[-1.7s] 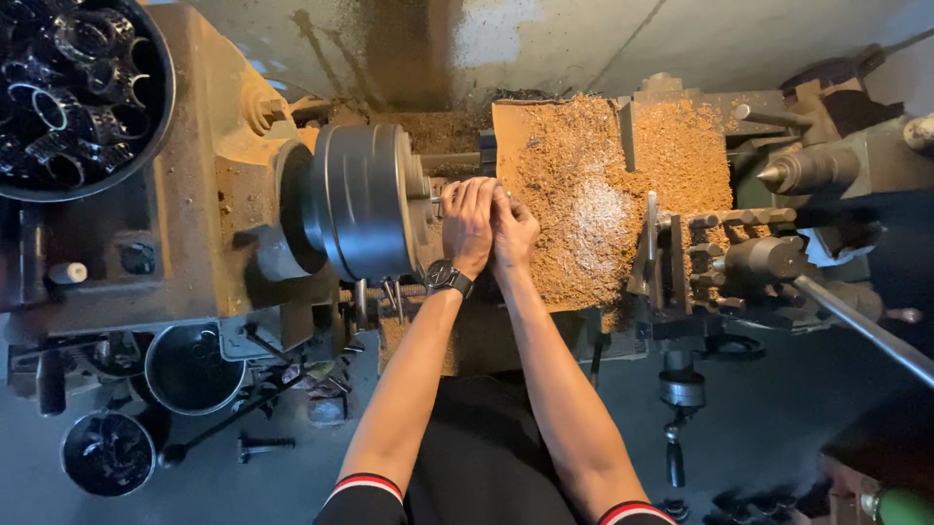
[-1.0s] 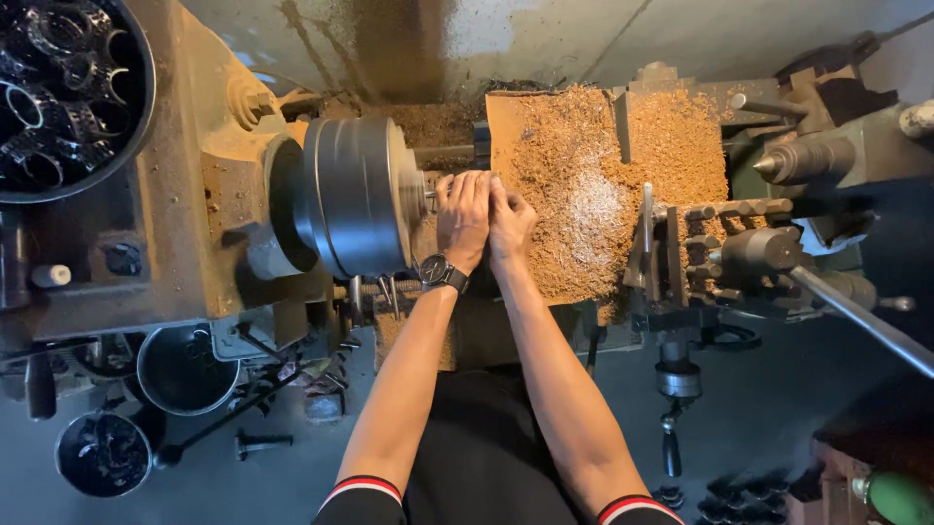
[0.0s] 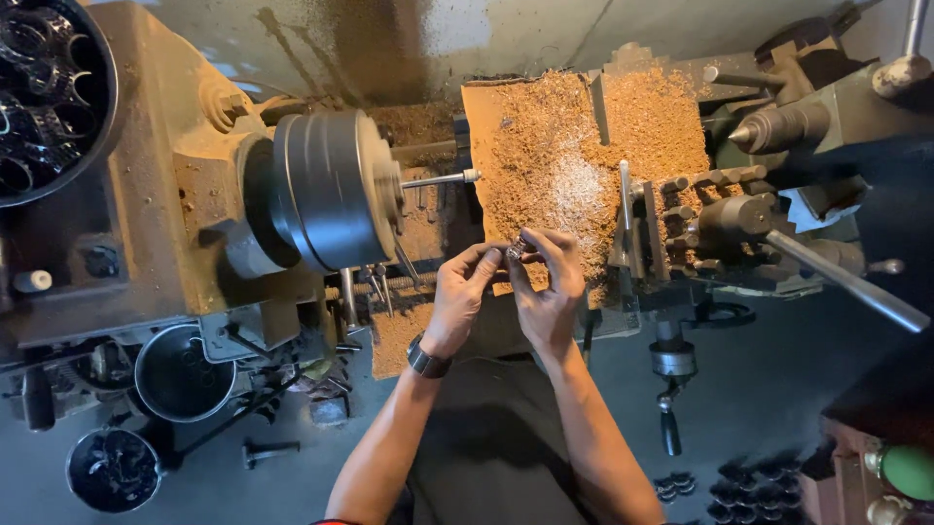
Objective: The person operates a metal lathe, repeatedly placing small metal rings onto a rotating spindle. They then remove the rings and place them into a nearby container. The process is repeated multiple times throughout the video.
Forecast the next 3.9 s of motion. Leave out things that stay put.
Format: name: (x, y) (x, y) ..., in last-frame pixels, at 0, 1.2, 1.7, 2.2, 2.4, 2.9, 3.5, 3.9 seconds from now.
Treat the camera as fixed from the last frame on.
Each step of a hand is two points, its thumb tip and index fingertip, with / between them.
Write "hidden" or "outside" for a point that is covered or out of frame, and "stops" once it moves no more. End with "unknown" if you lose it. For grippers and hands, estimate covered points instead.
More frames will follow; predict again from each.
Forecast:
small slotted metal ring: (515, 251) (482, 175) (482, 173) (480, 168) (480, 169) (480, 174) (481, 164) (481, 165)
left hand: (495, 255)/(510, 248) (473, 183)/(475, 164) (475, 177)/(475, 159) stops
right hand: (511, 258)/(525, 229) (483, 180)/(475, 177) stops

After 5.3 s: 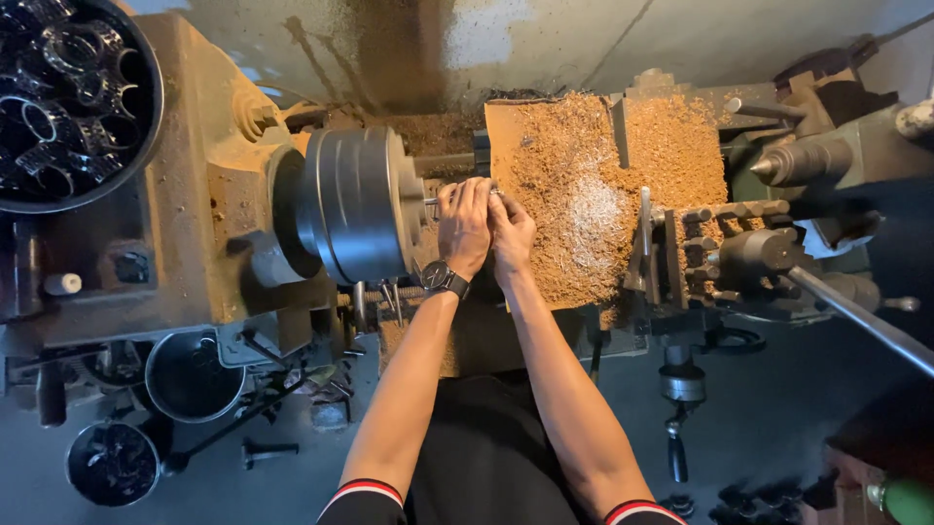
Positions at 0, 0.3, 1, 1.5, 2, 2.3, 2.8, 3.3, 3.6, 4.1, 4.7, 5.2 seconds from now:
small slotted metal ring: (493, 188) (490, 184) (545, 231) (537, 286) (442, 357) (212, 422) hidden hidden hidden hidden hidden hidden
small slotted metal ring: hidden hidden hidden hidden hidden hidden hidden hidden hidden (449, 321) (505, 285) (497, 198)
left hand: (488, 197)/(488, 178) (488, 196)/(488, 177) (504, 266)/(498, 247) (520, 291)/(523, 276) (443, 377)/(431, 359) (217, 404)/(189, 406) (15, 507)/outside outside outside (439, 336)/(426, 298) (502, 304)/(487, 268) (493, 211)/(493, 184)
right hand: (497, 194)/(488, 194) (494, 193)/(486, 204) (537, 236)/(552, 216) (537, 298)/(549, 269) (536, 325)/(550, 287) (468, 316)/(455, 303) (511, 272)/(516, 251) (561, 298)/(600, 253) (561, 300)/(572, 263) (538, 307)/(539, 281) (519, 288)/(514, 273) (504, 201)/(496, 195)

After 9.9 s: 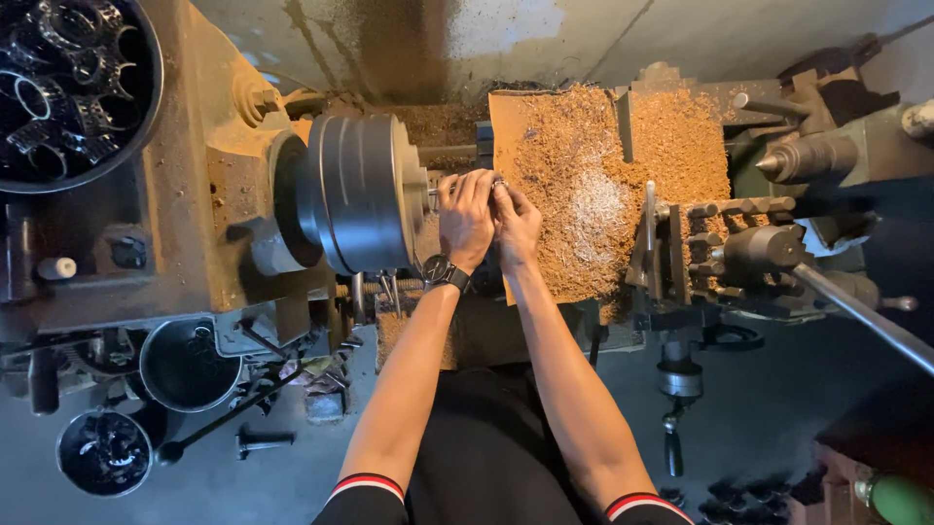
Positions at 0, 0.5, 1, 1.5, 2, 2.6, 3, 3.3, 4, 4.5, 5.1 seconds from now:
small slotted metal ring: (498, 181) (498, 178) (500, 175) (500, 178) (499, 174) (501, 177) (502, 179) (502, 181) (529, 221) (556, 262) (544, 274)
left hand: (495, 191)/(495, 172) (494, 186)/(493, 167) (494, 188)/(493, 164) (494, 188)/(494, 167) (493, 187)/(494, 167) (495, 190)/(495, 167) (496, 191)/(496, 169) (494, 191)/(496, 169) (486, 190)/(489, 163) (499, 271)/(506, 258) (518, 291)/(511, 264)
right hand: (501, 187)/(493, 183) (503, 187)/(494, 184) (502, 182)/(492, 194) (499, 186)/(490, 192) (502, 182)/(490, 188) (502, 185)/(493, 183) (503, 185)/(495, 182) (502, 187)/(496, 182) (501, 177)/(492, 183) (542, 273)/(563, 247) (530, 285)/(550, 254)

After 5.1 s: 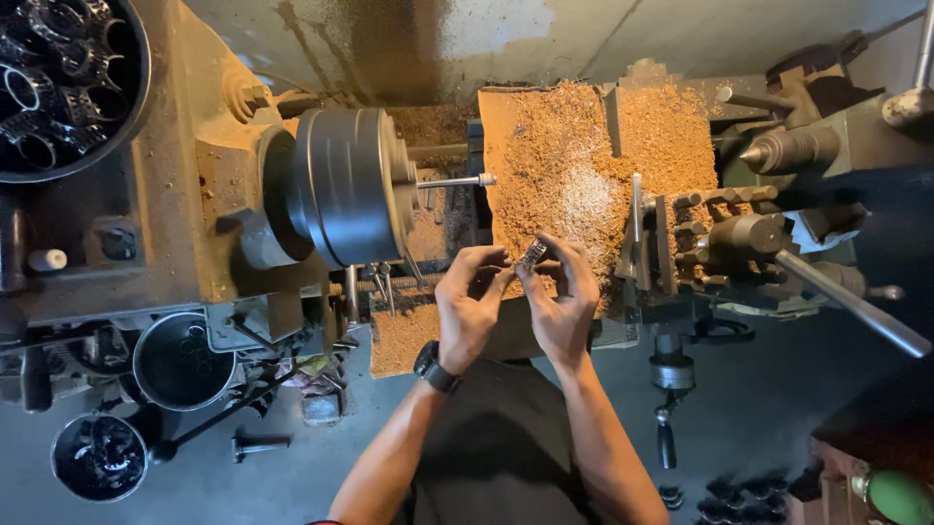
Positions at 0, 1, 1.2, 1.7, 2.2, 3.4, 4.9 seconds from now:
small slotted metal ring: (534, 254) (488, 174) stops
left hand: (510, 272)/(502, 246) (486, 196)/(480, 155) (482, 179)/(482, 160) stops
right hand: (521, 266)/(539, 234) (496, 173)/(495, 167) (484, 181)/(478, 177) (495, 180)/(487, 174) (493, 176)/(483, 185) (493, 181)/(484, 183) (493, 177)/(486, 174)

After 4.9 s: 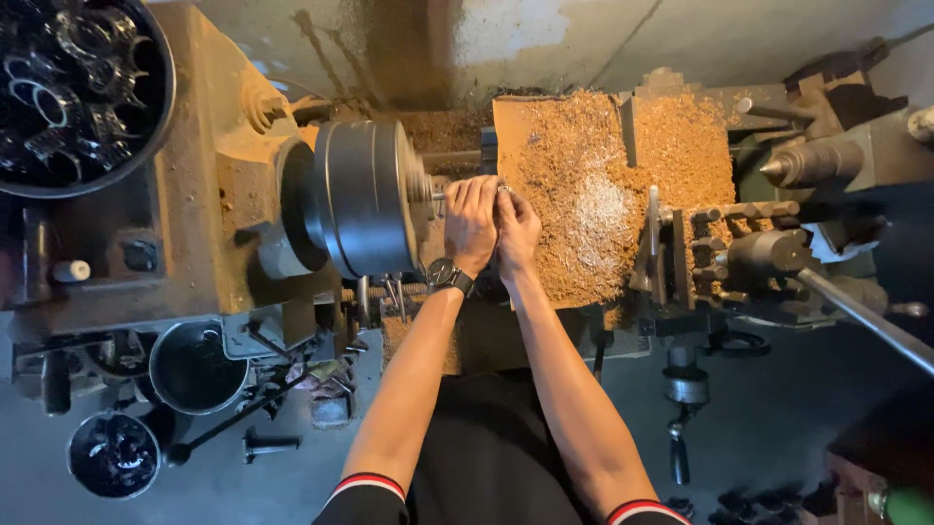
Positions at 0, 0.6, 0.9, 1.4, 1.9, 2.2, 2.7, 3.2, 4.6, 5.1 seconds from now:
small slotted metal ring: (502, 187) (503, 181) (503, 186) (502, 183) (499, 178) (502, 184) (564, 228) (565, 270) (523, 287) (247, 425)
left hand: (494, 193)/(494, 174) (498, 192)/(498, 171) (496, 196)/(497, 173) (496, 193)/(494, 173) (493, 190)/(494, 168) (493, 192)/(493, 172) (514, 266)/(510, 246) (535, 282)/(539, 264) (505, 297)/(517, 286) (258, 410)/(249, 408)
right hand: (506, 193)/(499, 189) (506, 188)/(496, 194) (505, 191)/(495, 189) (504, 186)/(492, 192) (502, 183)/(493, 201) (501, 187)/(491, 195) (556, 232)/(563, 218) (555, 281)/(582, 253) (545, 310)/(549, 286) (397, 397)/(395, 397)

